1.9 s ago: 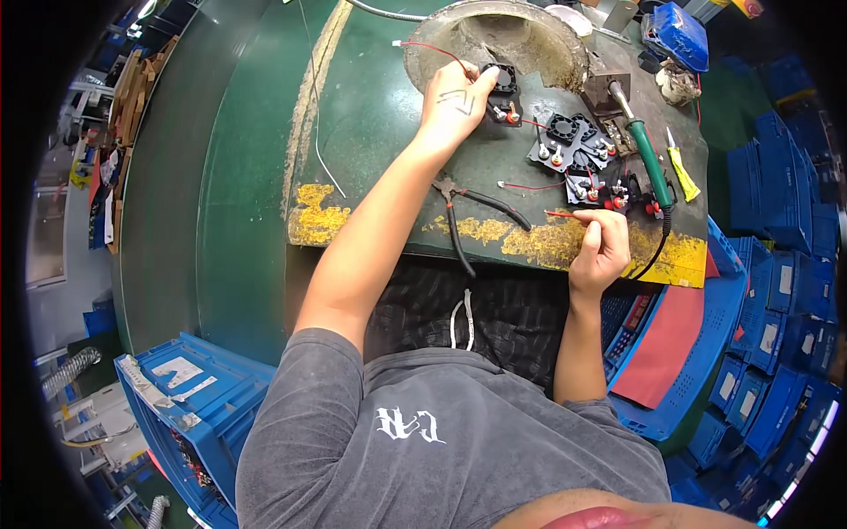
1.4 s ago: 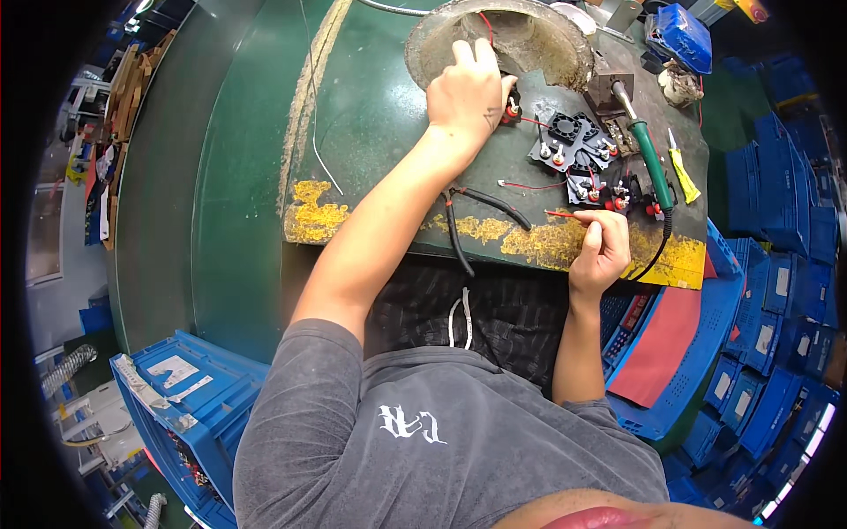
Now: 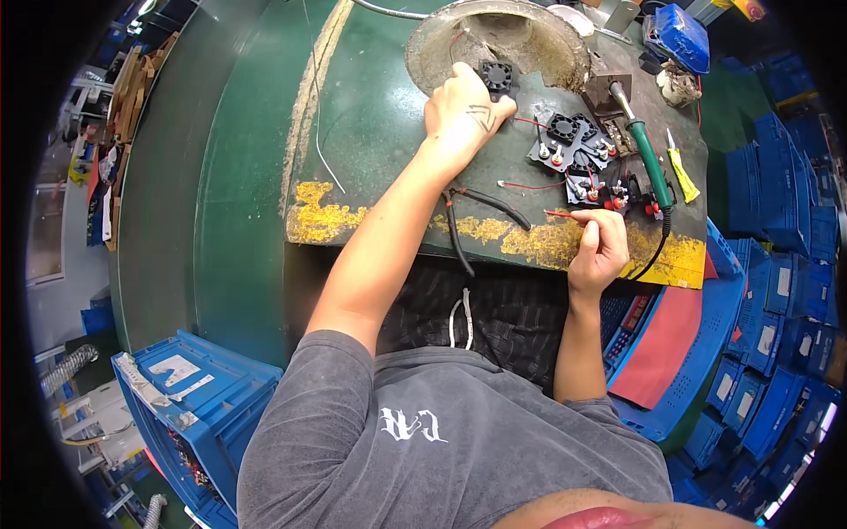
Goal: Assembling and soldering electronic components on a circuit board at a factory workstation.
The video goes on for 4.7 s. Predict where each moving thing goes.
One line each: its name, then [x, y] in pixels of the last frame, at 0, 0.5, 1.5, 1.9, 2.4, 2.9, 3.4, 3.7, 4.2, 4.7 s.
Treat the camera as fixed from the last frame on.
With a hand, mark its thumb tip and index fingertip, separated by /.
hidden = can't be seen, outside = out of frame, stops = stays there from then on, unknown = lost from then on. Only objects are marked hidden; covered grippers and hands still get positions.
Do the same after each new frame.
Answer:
silver solder wire: [315, 136] [315, 136] [308, 131] [340, 119] [343, 119] [384, 98] [392, 94] stops
green-handled soldering iron: [641, 138] [641, 138] [666, 157] [679, 174] [697, 227] [589, 176] stops
left hand: [508, 107]/[463, 86] [426, 123]/[432, 101] [364, 155]/[352, 149] [401, 141]/[407, 122] [416, 137]/[413, 126] [429, 120]/[453, 100] [441, 117]/[452, 104] stops
right hand: [592, 221]/[581, 213] [603, 239]/[596, 225] [681, 199]/[682, 168] [717, 221]/[700, 187] [731, 285]/[715, 253] [629, 222]/[618, 194] stops

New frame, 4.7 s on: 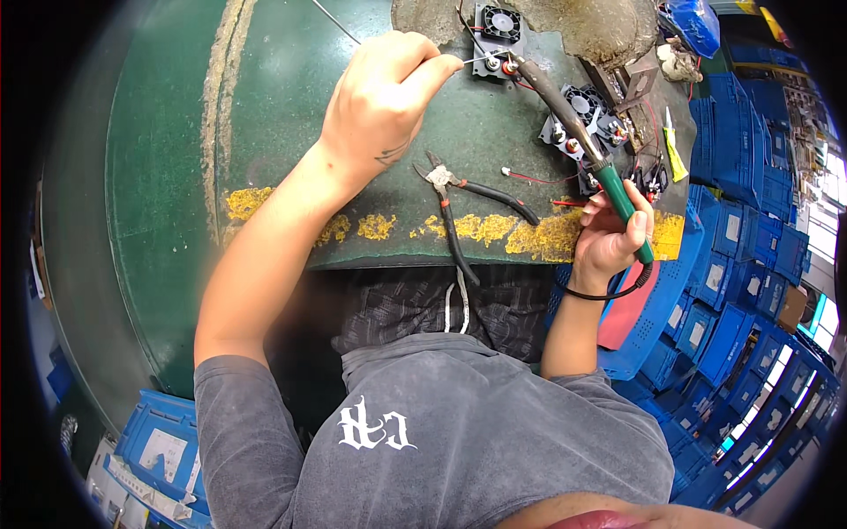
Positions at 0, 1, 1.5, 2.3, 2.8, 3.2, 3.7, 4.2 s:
silver solder wire: [361, 44] [368, 41] [364, 42] [348, 44] [344, 43] [355, 41] [359, 42] [364, 42]
green-handled soldering iron: [602, 167] [606, 161] [605, 160] [604, 161] [614, 161] [620, 151] [620, 143] [627, 135]
left hand: [427, 79]/[457, 61] [442, 77]/[457, 62] [438, 78]/[452, 65] [430, 60]/[449, 44] [430, 56]/[446, 37] [430, 70]/[443, 51] [437, 73]/[447, 56] [439, 68]/[450, 57]
right hand: [642, 215]/[623, 179] [647, 211]/[626, 176] [647, 210]/[626, 175] [645, 209]/[624, 175] [658, 217]/[634, 176] [676, 204]/[648, 163] [677, 193]/[647, 155] [691, 181]/[658, 147]

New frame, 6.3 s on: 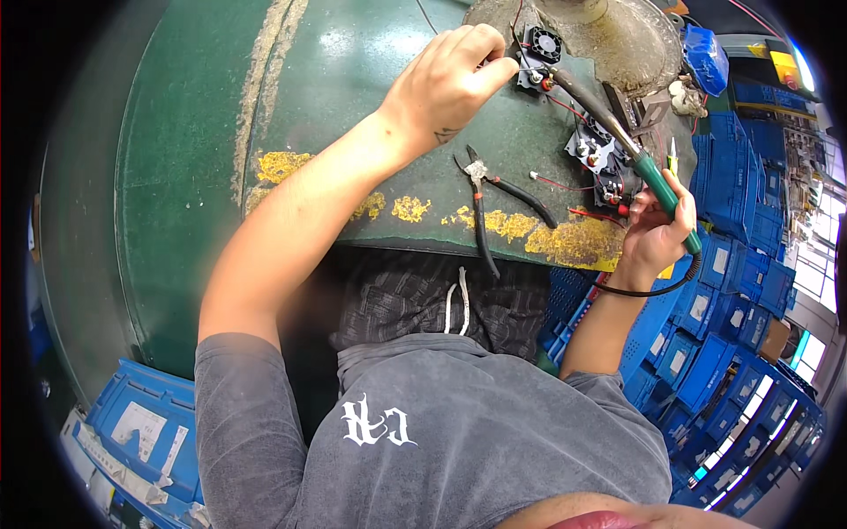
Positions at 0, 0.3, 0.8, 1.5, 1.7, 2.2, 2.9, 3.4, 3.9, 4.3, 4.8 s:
silver solder wire: hidden [428, 33] [424, 33] [419, 31] [420, 30] [417, 30] [417, 31] [416, 18] [428, 18] [421, 18] [415, 14]
green-handled soldering iron: [639, 157] [640, 157] [638, 157] [637, 157] [638, 158] [653, 189] [658, 199] [647, 152] stops
right hand: [688, 201]/[661, 169] [690, 200]/[662, 169] [688, 201]/[661, 169] [686, 201]/[659, 170] [684, 201]/[658, 169] [691, 238]/[672, 203] [694, 245]/[674, 212] [699, 187]/[670, 157] stops

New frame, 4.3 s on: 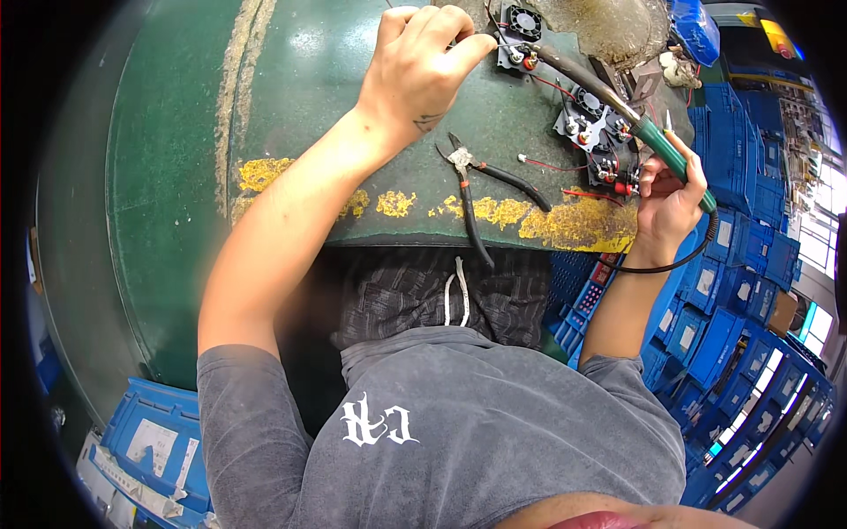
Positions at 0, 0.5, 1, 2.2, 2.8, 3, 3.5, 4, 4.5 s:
silver solder wire: [390, 7] [385, 3] outside [364, 7] [363, 8] [359, 9] [363, 9] stops
green-handled soldering iron: [641, 124] [642, 127] [659, 141] [691, 195] [691, 189] [691, 192] [695, 202] [715, 212] [698, 179]
left hand: [481, 53]/[502, 39] [467, 53]/[486, 38] [480, 41]/[479, 30] [462, 50]/[454, 47] [461, 51]/[450, 46] [459, 51]/[449, 46] [461, 52]/[450, 49] stops
right hand: [697, 160]/[665, 130] [696, 160]/[665, 130] [706, 184]/[680, 150] [718, 226]/[701, 204] [720, 219]/[704, 198] [715, 224]/[706, 203] [706, 238]/[708, 213] [725, 255]/[725, 223] [723, 220]/[708, 189]

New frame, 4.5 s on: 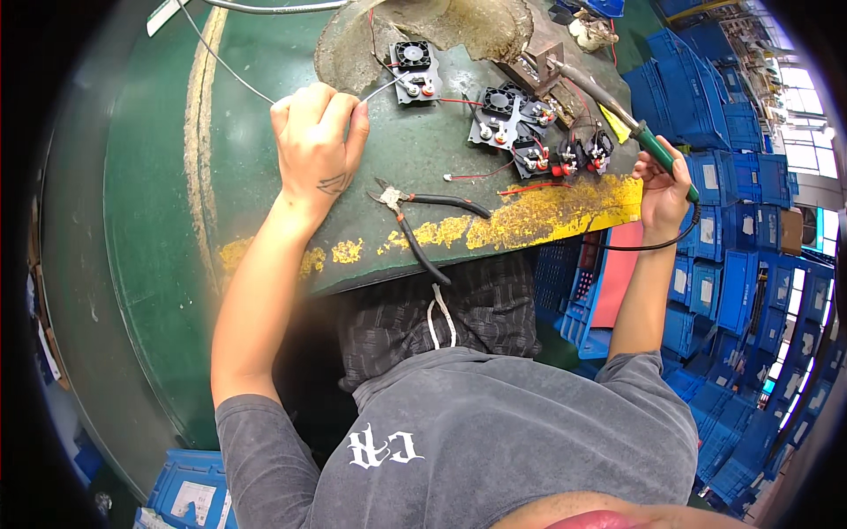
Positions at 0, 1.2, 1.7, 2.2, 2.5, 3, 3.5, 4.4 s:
silver solder wire: [274, 103] [278, 100] [272, 105] [267, 106] [268, 105] [266, 107] [269, 108] [261, 120]
green-handled soldering iron: [639, 131] [597, 103] [582, 101] [580, 101] [582, 103] [581, 105] [589, 105] [589, 105]
left hand: [364, 108]/[356, 107] [369, 107]/[361, 111] [358, 112]/[352, 111] [349, 111]/[345, 111] [347, 114]/[343, 110] [346, 110]/[342, 111] [347, 110]/[347, 107] [323, 98]/[332, 93]
right hand: [680, 160]/[656, 136] [628, 129]/[613, 108] [607, 127]/[596, 103] [619, 152]/[592, 105] [614, 143]/[598, 115] [602, 147]/[604, 117] [596, 176]/[592, 154] [393, 96]/[442, 33]

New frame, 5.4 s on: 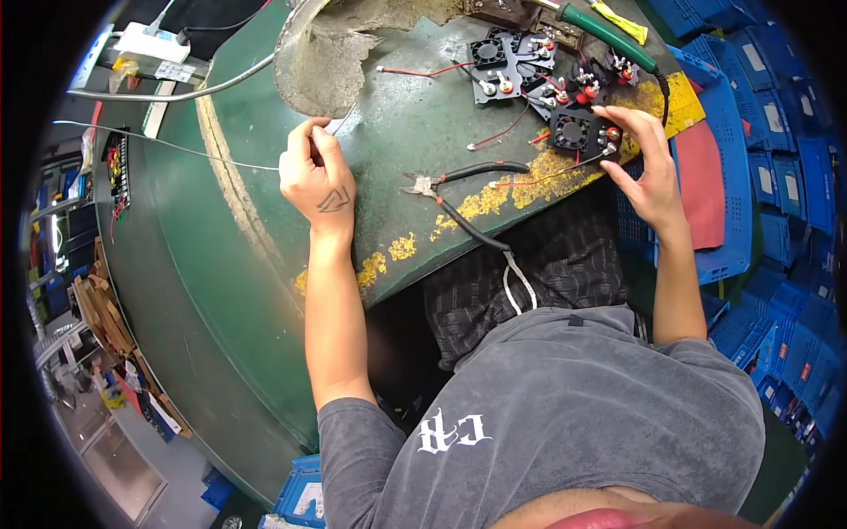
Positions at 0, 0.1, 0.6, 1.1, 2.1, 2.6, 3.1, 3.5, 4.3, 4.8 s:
silver solder wire: [279, 169] [276, 171] [277, 169] [280, 171] [301, 164] [239, 218] [225, 183] stops
green circuit board with yellow components: [116, 172] [116, 172] [116, 172] [116, 172] [116, 172] [116, 172] [116, 172] [116, 172] [121, 243] [124, 227]
left hand: [319, 129]/[324, 122] [317, 131]/[322, 123] [319, 130]/[325, 123] [321, 128]/[327, 122] [369, 133]/[366, 123] [294, 202]/[293, 194] [259, 136]/[254, 131] [192, 214]/[183, 218] [124, 200]/[123, 215] [117, 224]/[122, 228]
right hand: [609, 160]/[614, 107] [609, 154]/[613, 104] [598, 161]/[595, 103] [622, 142]/[588, 98] [618, 154]/[600, 101] [561, 189]/[536, 161] [563, 228]/[540, 205] [485, 317]/[449, 318] [401, 301]/[380, 291] [396, 307]/[380, 292]

